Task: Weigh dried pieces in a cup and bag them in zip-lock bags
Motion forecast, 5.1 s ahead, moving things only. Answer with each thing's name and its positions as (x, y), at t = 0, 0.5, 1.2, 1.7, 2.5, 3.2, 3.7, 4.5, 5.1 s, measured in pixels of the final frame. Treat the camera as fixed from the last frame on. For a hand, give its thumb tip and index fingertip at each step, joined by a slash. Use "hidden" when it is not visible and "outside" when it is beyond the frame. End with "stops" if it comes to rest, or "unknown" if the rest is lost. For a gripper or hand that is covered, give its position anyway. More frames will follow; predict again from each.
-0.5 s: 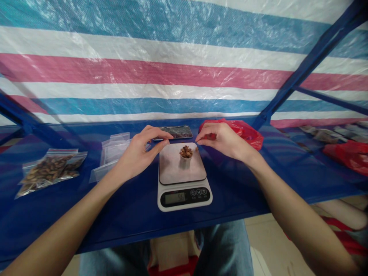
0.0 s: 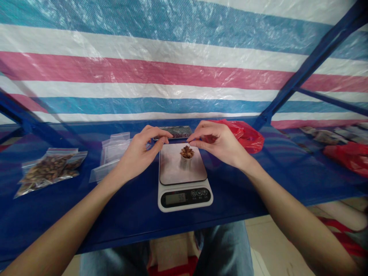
left hand: (166, 138)/(173, 138) (165, 140)/(174, 139) (161, 141)/(172, 140) (158, 142)/(170, 140) (158, 141)/(170, 140) (158, 142)/(169, 138) (158, 141)/(170, 138) (159, 141)/(169, 139) (175, 151)/(179, 145)
right hand: (189, 143)/(187, 143) (188, 146)/(185, 145) (235, 142)/(230, 146) unknown

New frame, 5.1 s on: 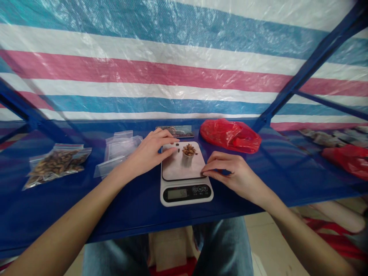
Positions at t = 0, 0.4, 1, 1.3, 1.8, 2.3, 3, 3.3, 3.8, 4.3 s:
brown dried piece: (202, 174) (204, 158) (192, 143) hidden hidden hidden hidden hidden hidden hidden
left hand: (177, 148)/(181, 144) (182, 153)/(182, 151) (170, 139)/(179, 140) (162, 138)/(170, 141) (158, 143)/(172, 145) (157, 143)/(172, 142) (156, 137)/(163, 142) (167, 145)/(170, 145) (179, 150)/(182, 150) (180, 141)/(181, 146)
right hand: (204, 174)/(201, 175) (204, 158)/(204, 161) (193, 141)/(193, 143) (194, 133)/(191, 135) (186, 141)/(182, 144) (197, 144)/(196, 144) (208, 117)/(205, 119) (195, 145)/(190, 136) (196, 158)/(188, 140) (196, 145)/(192, 143)

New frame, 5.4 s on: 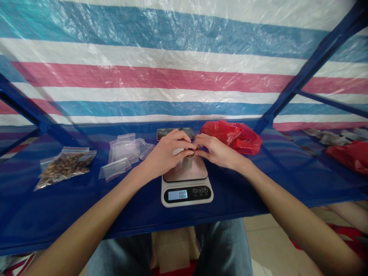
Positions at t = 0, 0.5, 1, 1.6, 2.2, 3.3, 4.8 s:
small clear zip-lock bag: (145, 151) hidden hidden (145, 150) (146, 145) (150, 143) (141, 149)
left hand: (194, 152)/(197, 152) (190, 145)/(195, 145) (165, 143)/(169, 141) (147, 154)/(141, 154) (151, 146)/(146, 147) (148, 138)/(145, 143) (143, 141)/(140, 147)
right hand: (193, 152)/(193, 153) (194, 143)/(197, 144) (193, 145)/(196, 146) (196, 144)/(199, 145) (173, 141)/(177, 142) (146, 129)/(146, 133) (145, 118)/(138, 126)

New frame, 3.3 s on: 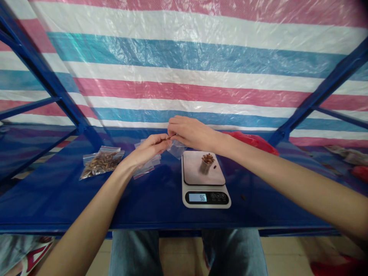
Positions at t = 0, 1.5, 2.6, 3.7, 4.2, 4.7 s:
small clear zip-lock bag: (176, 148) (167, 153) (174, 146) (170, 155) (179, 154) (171, 142)
brown dried piece: (215, 166) (215, 166) (216, 168) (170, 143) hidden hidden
left hand: (174, 143)/(170, 147) (169, 146)/(165, 151) (172, 152)/(168, 155) (173, 142)/(170, 146) (175, 144)/(170, 149) (179, 145)/(176, 133)
right hand: (173, 136)/(172, 139) (177, 127)/(170, 133) (216, 166)/(214, 168) (174, 140)/(172, 144) (176, 140)/(175, 147) (171, 135)/(171, 141)

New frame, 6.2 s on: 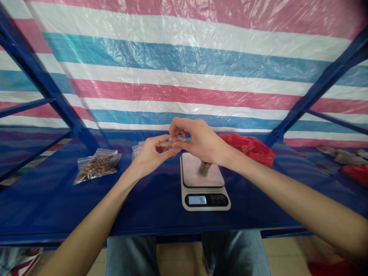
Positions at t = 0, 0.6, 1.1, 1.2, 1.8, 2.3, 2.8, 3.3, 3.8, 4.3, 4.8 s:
small clear plastic cup: (204, 168) (204, 168) (204, 168) (204, 168) (205, 164) (200, 154) (189, 149) (183, 147) (187, 141) (194, 133) (242, 165)
small clear zip-lock bag: (170, 143) (169, 145) (166, 149) (165, 149) (175, 155) (179, 154) (179, 151) (177, 150) (174, 151) (172, 151) (180, 151)
portion of brown dried pieces: (206, 163) (206, 163) (206, 163) (206, 163) (206, 159) (200, 150) (186, 149) (180, 148) (177, 152) (173, 156) (182, 155)
left hand: (182, 148)/(180, 146) (179, 145)/(179, 142) (176, 151)/(175, 149) (178, 150)/(175, 150) (185, 158)/(181, 154) (185, 157)/(183, 152) (181, 156)/(180, 149) (182, 154)/(181, 144) (186, 155)/(185, 150) (186, 147)/(183, 142) (194, 141)/(187, 139)
right hand: (177, 141)/(176, 138) (181, 142)/(172, 146) (193, 151)/(180, 157) (204, 146)/(192, 145) (204, 167)/(204, 159) (197, 159)/(197, 152) (188, 155)/(187, 151) (185, 149)/(178, 145) (181, 146)/(176, 150) (195, 138)/(184, 125) (238, 169)/(240, 168)

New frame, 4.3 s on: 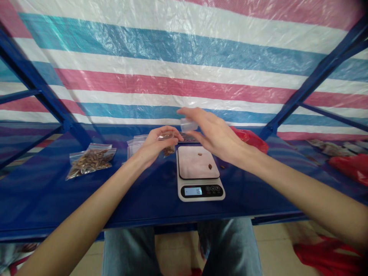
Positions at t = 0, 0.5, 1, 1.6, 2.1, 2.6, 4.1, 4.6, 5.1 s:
small clear plastic cup: (189, 125) (236, 158) (236, 158) (236, 157) (237, 156) (235, 157) hidden hidden hidden
small clear zip-lock bag: (167, 144) (176, 144) (173, 145) (172, 146) (175, 140) (179, 144) stops
portion of brown dried pieces: (168, 149) (176, 148) (173, 150) (173, 150) (175, 141) (179, 146) stops
brown dried piece: (210, 166) (210, 166) (210, 166) (210, 166) (210, 166) (210, 166) (207, 165) (196, 136) hidden
left hand: (182, 140)/(178, 135) (189, 134)/(182, 132) (184, 136)/(181, 134) (184, 133)/(182, 132) (194, 144)/(185, 141) (194, 148)/(189, 146) stops
right hand: (190, 131)/(179, 117) (232, 161)/(235, 161) (223, 163)/(221, 166) (234, 165)/(230, 165) (231, 160)/(229, 162) (238, 166)/(232, 163) (207, 162)/(207, 165) (197, 138)/(194, 139) (199, 151)/(199, 154)

